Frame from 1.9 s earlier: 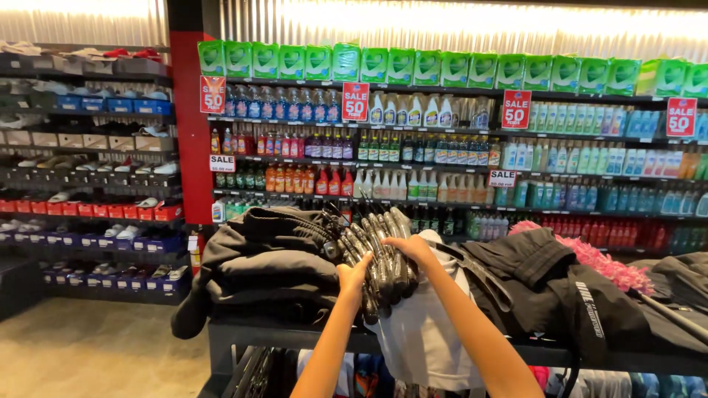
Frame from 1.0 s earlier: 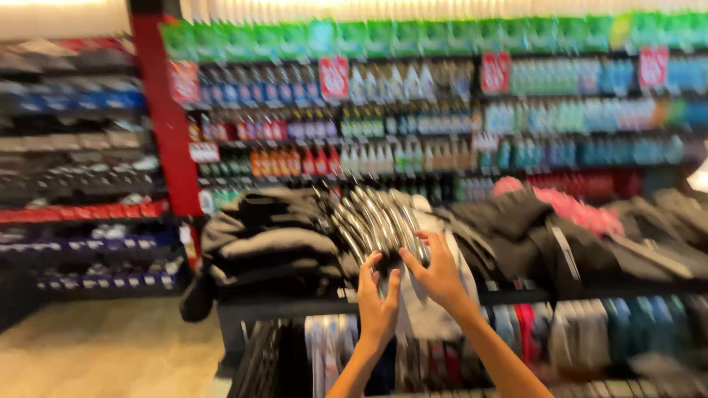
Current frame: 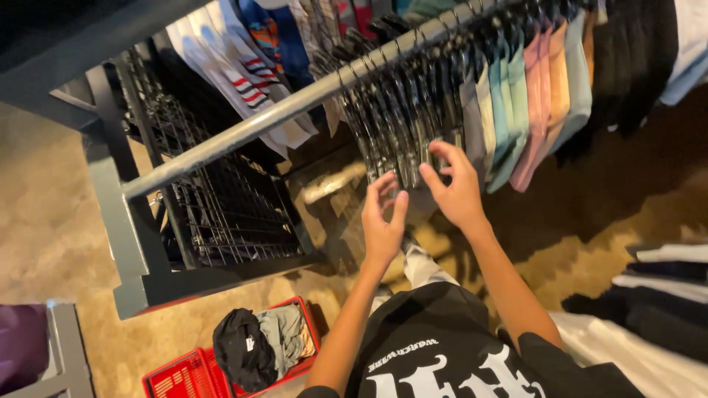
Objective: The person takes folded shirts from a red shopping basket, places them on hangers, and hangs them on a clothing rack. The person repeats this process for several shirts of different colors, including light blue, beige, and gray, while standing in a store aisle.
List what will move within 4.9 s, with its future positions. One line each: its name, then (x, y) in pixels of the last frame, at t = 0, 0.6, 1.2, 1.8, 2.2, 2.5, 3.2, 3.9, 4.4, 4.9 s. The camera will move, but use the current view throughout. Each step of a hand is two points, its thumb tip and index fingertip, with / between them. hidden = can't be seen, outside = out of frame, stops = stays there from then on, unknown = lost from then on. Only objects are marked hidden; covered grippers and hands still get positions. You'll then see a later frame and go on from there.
bunch of empty black hangers: (393, 122) (391, 123) (294, 172) (238, 205) (247, 211) stops
single black hanger: hidden hidden hidden hidden hidden hidden hidden (479, 79) (446, 70) (345, 124)
left hand: (404, 193)/(391, 174) (374, 131)/(333, 122) (262, 201)/(240, 192) (224, 234)/(190, 230) (349, 205)/(334, 186) (490, 189)/(489, 167) (626, 151)/(632, 134) (522, 134)/(523, 125) (420, 93)/(402, 82) (378, 136)/(342, 136)
right hand: (423, 167)/(430, 147) (411, 97)/(434, 67) (324, 151)/(330, 123) (266, 180)/(266, 147) (354, 188)/(362, 160) (501, 189)/(511, 168) (622, 159)/(621, 148) (524, 144)/(518, 136) (424, 101)/(444, 62) (357, 166)/(350, 127)

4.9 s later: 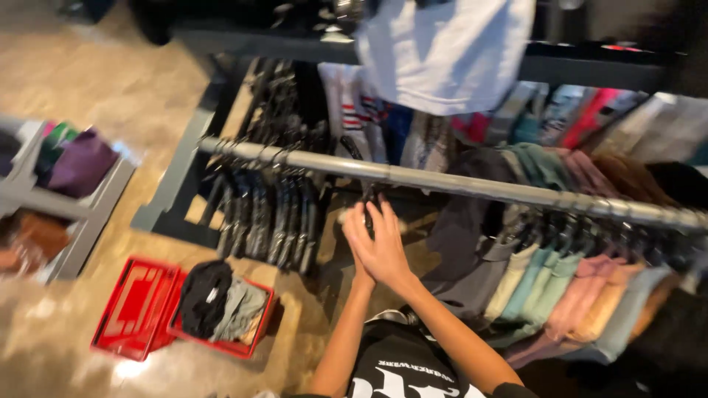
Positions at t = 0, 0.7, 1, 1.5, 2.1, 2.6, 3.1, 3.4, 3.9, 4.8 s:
left hand: (391, 224)/(363, 204) outside outside outside unknown
right hand: (356, 235)/(374, 203) outside outside outside unknown

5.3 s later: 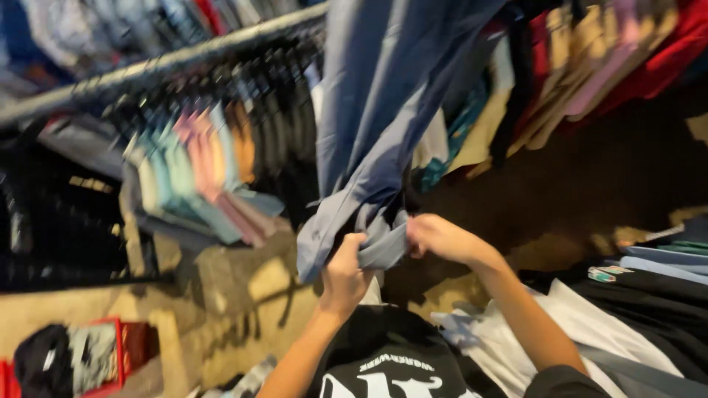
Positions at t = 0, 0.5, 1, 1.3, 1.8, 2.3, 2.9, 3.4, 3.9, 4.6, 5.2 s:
single black hanger: hidden (13, 191) (13, 191) (13, 191) (13, 191) (21, 179) (29, 160) (50, 235) (72, 229) (37, 227) outside
gray polo shirt: (365, 166) (311, 264) (201, 323) (133, 327) (119, 260) (99, 256) (46, 298) (30, 247) outside outside outside
left hand: (373, 258)/(364, 235) (317, 308)/(308, 304) (196, 324)/(200, 304) (86, 319)/(90, 296) (59, 272)/(46, 255) (56, 249)/(58, 242) (41, 261)/(53, 253) outside (9, 227)/outside outside outside
right hand: (407, 237)/(404, 239) (310, 270)/(303, 270) (203, 291)/(197, 287) (175, 288)/(168, 282) (154, 236)/(145, 236) (45, 197)/(60, 185) (60, 181)/(68, 174) (111, 247)/(125, 262) (97, 241)/(109, 244) (71, 231)/(70, 219) outside

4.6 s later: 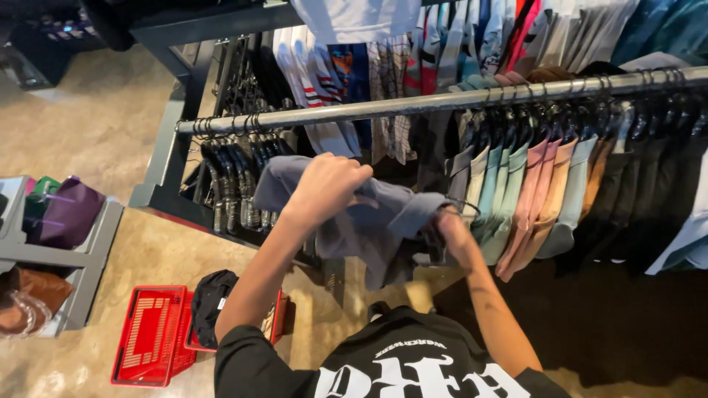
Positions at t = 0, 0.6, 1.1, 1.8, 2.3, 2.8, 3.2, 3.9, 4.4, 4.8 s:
single black hanger: (426, 216) (393, 186) (377, 190) (389, 134) (378, 131) (380, 129) (373, 124) (361, 124) (366, 125) (367, 128)
gray polo shirt: (371, 221) (354, 225) (378, 223) (400, 189) (375, 183) (371, 183) (367, 185) stops
left hand: (369, 204)/(358, 181) (337, 192)/(320, 179) (345, 212)/(331, 171) (388, 192)/(393, 180) (375, 185)/(378, 178) (362, 182)/(363, 177) (346, 156)/(346, 149) (347, 154)/(348, 147) (356, 157)/(359, 154) (359, 158)/(354, 148)
right hand: (427, 224)/(426, 212) (423, 190)/(432, 183) (419, 209)/(432, 188) (399, 164)/(419, 155) (390, 162)/(414, 157) (368, 148)/(374, 145) (363, 152)/(370, 150) (352, 161)/(357, 153) (354, 150)/(358, 150) (374, 142)/(376, 141)

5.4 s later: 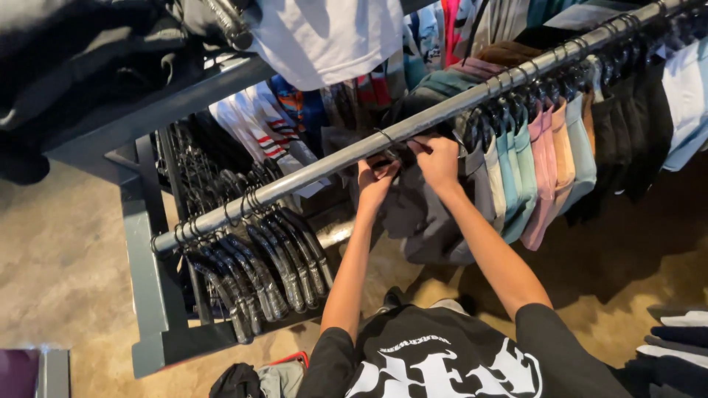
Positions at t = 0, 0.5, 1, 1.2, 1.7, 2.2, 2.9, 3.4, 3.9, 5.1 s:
single black hanger: (393, 157) (404, 162) (453, 138) (460, 139) (452, 135) (444, 128) stops
gray polo shirt: (418, 212) (418, 227) (441, 218) (457, 214) (457, 197) (454, 203) stops
left hand: (398, 166)/(380, 157) (411, 177)/(396, 155) (459, 153)/(446, 132) (461, 150)/(447, 129) (465, 167)/(455, 153) (554, 179)/(543, 162) outside outside outside outside
right hand: (410, 150)/(414, 145) (426, 163)/(428, 165) (474, 164)/(479, 154) (490, 178)/(494, 170) (531, 214)/(529, 209) (618, 226)/(612, 221) outside outside outside outside

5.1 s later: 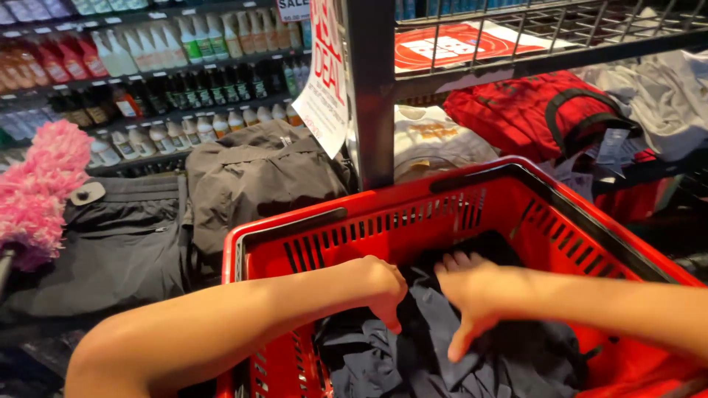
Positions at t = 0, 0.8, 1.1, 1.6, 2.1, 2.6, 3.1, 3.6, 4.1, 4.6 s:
navy blue polo shirt: (454, 348) (551, 245) outside outside outside outside outside outside outside outside
left hand: (401, 333)/(386, 301) (453, 313)/(439, 178) (483, 287)/(509, 239) outside outside outside outside outside outside outside
right hand: (465, 351)/(444, 259) (609, 118)/(632, 82) outside outside outside outside outside outside outside outside

